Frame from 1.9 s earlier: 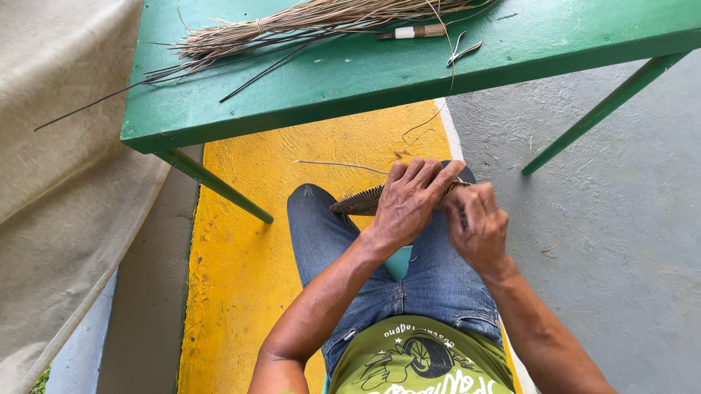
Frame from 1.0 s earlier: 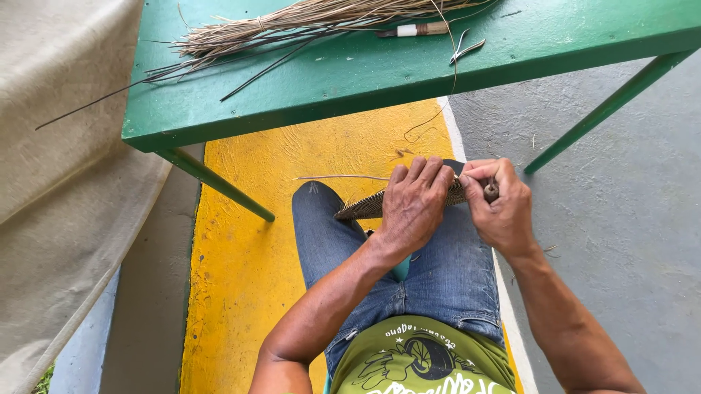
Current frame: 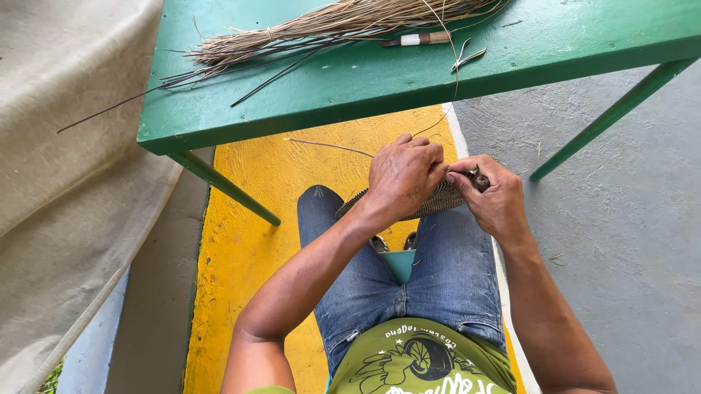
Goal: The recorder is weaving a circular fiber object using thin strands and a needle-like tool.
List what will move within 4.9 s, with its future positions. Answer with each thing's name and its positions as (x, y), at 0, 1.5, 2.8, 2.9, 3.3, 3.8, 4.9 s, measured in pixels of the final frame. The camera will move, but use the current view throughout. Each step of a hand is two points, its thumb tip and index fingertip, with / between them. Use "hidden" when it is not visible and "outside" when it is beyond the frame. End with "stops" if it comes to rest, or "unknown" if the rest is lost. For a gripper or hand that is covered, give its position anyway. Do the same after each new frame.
oval woven fiber mat: (412, 199) (416, 196) (418, 192) (418, 193) (418, 195) (403, 189) (387, 236)
blue-handled awl: (480, 181) (514, 185) (452, 228) (451, 229) (447, 228) (402, 141) (402, 141)
wooden-handled knife with white band: (417, 39) (417, 39) (417, 39) (417, 39) (417, 39) (417, 39) (396, 44)
left hand: (447, 168)/(433, 168) (440, 178)/(440, 174) (456, 190)/(453, 168) (455, 191)/(454, 169) (448, 193)/(453, 173) (420, 178)/(420, 160) (404, 158)/(414, 161)
right hand: (449, 178)/(452, 170) (487, 152)/(490, 152) (451, 198)/(439, 199) (452, 198)/(440, 199) (454, 197)/(442, 202) (483, 190)/(468, 188) (403, 59)/(405, 48)

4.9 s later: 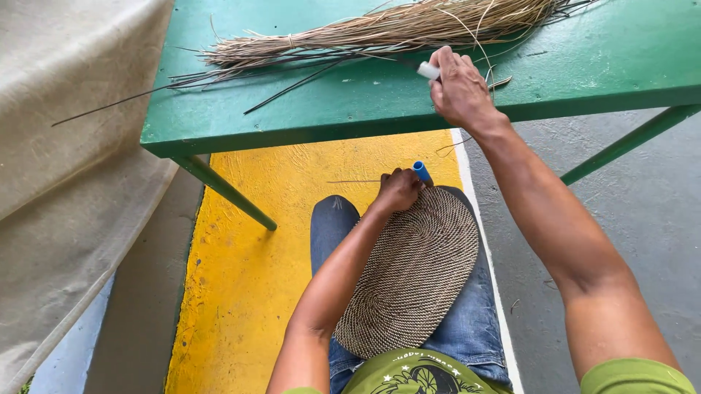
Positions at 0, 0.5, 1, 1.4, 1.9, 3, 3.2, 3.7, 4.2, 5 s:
wooden-handled knife with white band: (432, 71) (503, 64) (541, 83) outside (518, 215) (592, 286) (601, 294) (470, 233) (465, 246) (468, 239)
long thin fiber strand: (489, 68) (484, 53) (481, 68) (484, 108) (490, 163) (395, 201) (395, 218) (452, 233) (452, 241) (450, 246)
left hand: (421, 183)/(431, 187) (420, 183)/(420, 175) (339, 44)/(330, 13) (298, 42)/(298, 44) (481, 196)/(482, 184) (371, 163)/(375, 165) (394, 186)/(404, 188) (437, 234)/(444, 252) (440, 240)/(444, 264) (435, 244)/(441, 264)
right hand: (433, 84)/(436, 73) (480, 70)/(483, 75) (510, 85)/(507, 92) (668, 79)/(660, 91) (488, 211)/(480, 210) (533, 345)/(534, 343) (569, 287)/(575, 274) (473, 236)/(454, 222) (463, 246)/(461, 232) (473, 239)/(472, 225)

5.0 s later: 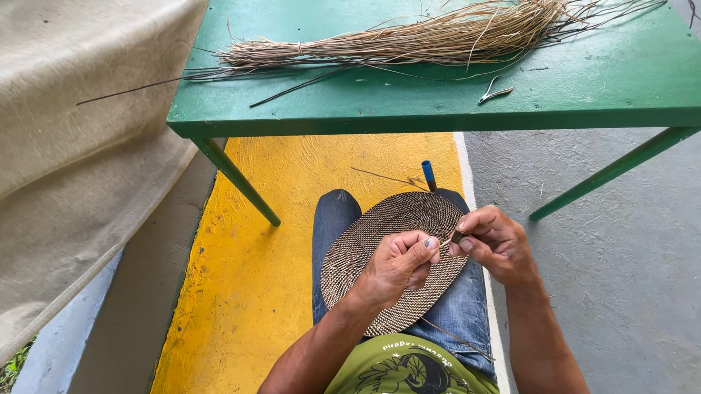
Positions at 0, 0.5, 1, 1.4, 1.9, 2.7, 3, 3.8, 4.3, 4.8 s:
wooden-handled knife with white band: (460, 238) (453, 238) (444, 240) (524, 208) (447, 241) (465, 238) (477, 239) (506, 118) (518, 72) (493, 72)
long thin fiber strand: (444, 243) (440, 233) (436, 243) (425, 238) (436, 249) (443, 252) (417, 240) (417, 236) (404, 238) (403, 235)
left hand: (429, 240)/(433, 259) (427, 233)/(432, 252) (433, 246)/(431, 258) (418, 246)/(419, 262) (426, 249)/(427, 267) (426, 252)/(427, 272) (403, 244)/(405, 262) (411, 236)/(411, 249) (398, 242)/(396, 258) (399, 239)/(396, 255)
right hand: (466, 240)/(465, 227) (454, 246)/(446, 226) (447, 248)/(442, 237) (512, 197)/(511, 194) (454, 248)/(449, 232) (471, 246)/(466, 232) (483, 245)/(473, 234) (448, 212)/(441, 206) (484, 73)/(477, 73) (493, 64)/(487, 63)

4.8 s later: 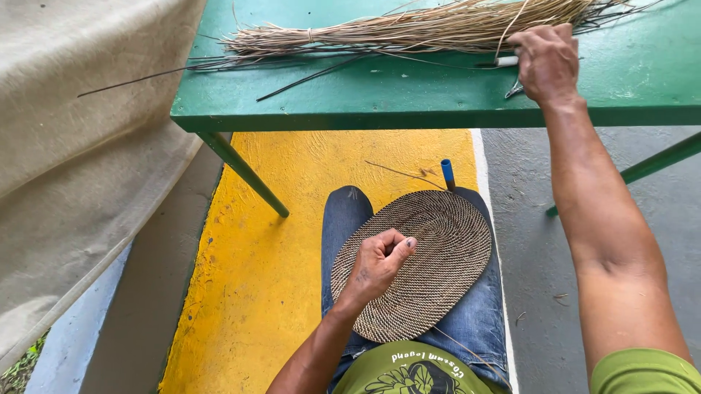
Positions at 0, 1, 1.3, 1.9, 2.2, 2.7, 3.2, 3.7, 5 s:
oval woven fiber mat: (411, 265) (417, 267) (413, 266) (441, 207) (429, 229) (439, 231) (449, 239) (454, 239) (440, 221)
blue-handled awl: (448, 175) (448, 175) (448, 175) (448, 175) (474, 268) (493, 323) (538, 272) (536, 278) (518, 243)
long thin fiber strand: (418, 238) (565, 258) (556, 269) (572, 292) (550, 288) (543, 333) (577, 280) (569, 280) (495, 210)
left hand: (414, 242)/(411, 258) (442, 186)/(441, 189) (449, 185)/(452, 185) (474, 187)/(473, 173) (482, 238)/(487, 219) (478, 220)/(480, 214) (487, 242)/(499, 231) (485, 241)/(495, 233) (476, 202)/(484, 196)
right hand: (518, 52)/(511, 51) (533, 219)/(523, 213) (527, 231)/(522, 225) (520, 241)/(518, 232) (499, 242)/(492, 236) (489, 284)/(486, 281) (524, 227)/(524, 220) (519, 231)/(514, 223) (498, 224)/(508, 214)

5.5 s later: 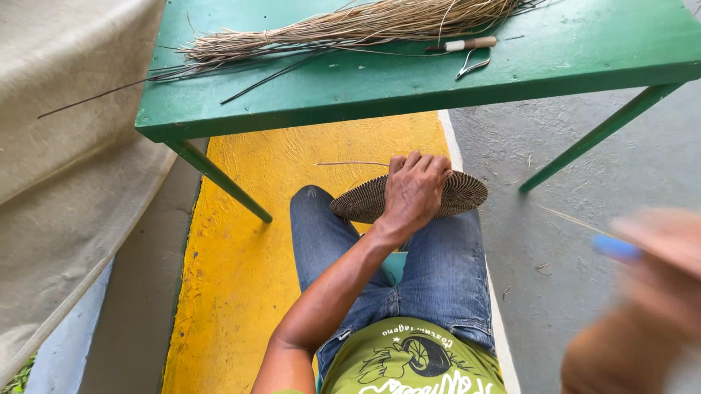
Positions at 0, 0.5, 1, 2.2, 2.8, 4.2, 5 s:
oval woven fiber mat: (407, 197) (412, 207) (408, 203) (406, 199) (401, 202) (392, 238) (370, 230)
blue-handled awl: (622, 250) (509, 239) (506, 190) (489, 209) (490, 233) (489, 202) hidden
long thin fiber strand: (570, 219) (538, 224) (484, 174) (465, 175) (529, 91) (497, 145) (389, 196)
left hand: (449, 174)/(445, 170) (443, 203)/(458, 191) (439, 202)/(453, 192) (453, 185)/(451, 178) (449, 191)/(450, 183) (389, 288)/(394, 280) (390, 246)/(399, 252)
right hand: (569, 207)/(555, 207) (504, 190)/(498, 179) (474, 177)/(474, 169) (463, 190)/(468, 183) (466, 214)/(466, 200) (487, 161)/(480, 178) (458, 44)/(450, 41)

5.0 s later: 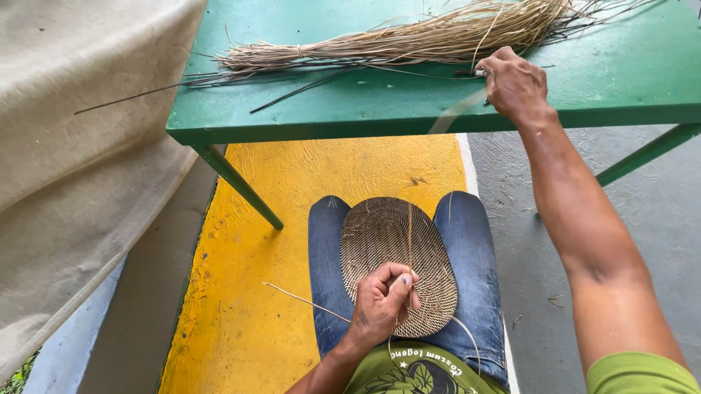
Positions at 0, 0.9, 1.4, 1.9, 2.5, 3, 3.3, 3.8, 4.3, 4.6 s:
wooden-handled knife with white band: (484, 72) (518, 93) (446, 277) (442, 300) (431, 279) (444, 269) (450, 269) (438, 277) (486, 248) (435, 274)
long thin fiber strand: (410, 224) (412, 136) (447, 154) (429, 143) (447, 210) (458, 206) (449, 217) (445, 223) (447, 209) (436, 231)
left hand: (407, 275)/(415, 281) (405, 271)/(414, 282) (411, 271)/(419, 287) (407, 270)/(414, 284) (411, 276)/(418, 290) (411, 281)/(416, 294) (412, 281)/(416, 294) (413, 285)/(417, 297) (405, 282)/(410, 296) (410, 282)/(416, 295)
right hand: (489, 79)/(480, 74) (498, 95)/(514, 86) (441, 270)/(428, 269) (437, 275)/(430, 284) (431, 282)/(422, 266) (445, 270)/(436, 256) (448, 274)/(434, 255) (437, 285)/(429, 268) (475, 258)/(463, 243) (434, 279)/(422, 259)

